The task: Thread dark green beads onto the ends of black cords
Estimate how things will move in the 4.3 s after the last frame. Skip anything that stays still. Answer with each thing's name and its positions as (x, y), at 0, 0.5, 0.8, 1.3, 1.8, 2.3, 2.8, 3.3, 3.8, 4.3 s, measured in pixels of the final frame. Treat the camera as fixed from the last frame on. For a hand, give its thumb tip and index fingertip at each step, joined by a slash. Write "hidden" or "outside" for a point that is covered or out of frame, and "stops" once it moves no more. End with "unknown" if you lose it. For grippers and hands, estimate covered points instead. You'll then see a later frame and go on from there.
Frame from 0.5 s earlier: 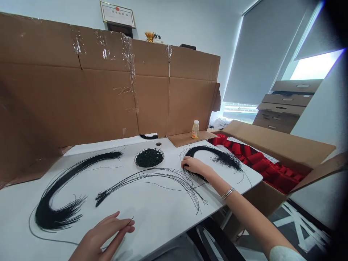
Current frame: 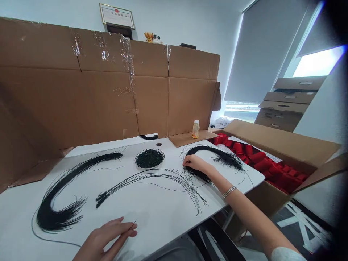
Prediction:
single black cord: (48, 240) (61, 236) (70, 233) (61, 236) (49, 247) (45, 260) outside outside stops
single black cord: hidden (184, 164) (185, 162) (187, 149) (186, 139) (128, 257) outside outside outside outside
right hand: (182, 165)/(181, 163) (182, 161)/(181, 158) (183, 154)/(183, 151) (176, 126)/(177, 125) (192, 71)/(187, 72) (121, 219)/(119, 213) (113, 229)/(115, 233) (109, 236)/(126, 212) (108, 241)/(129, 220) (109, 241)/(132, 223)

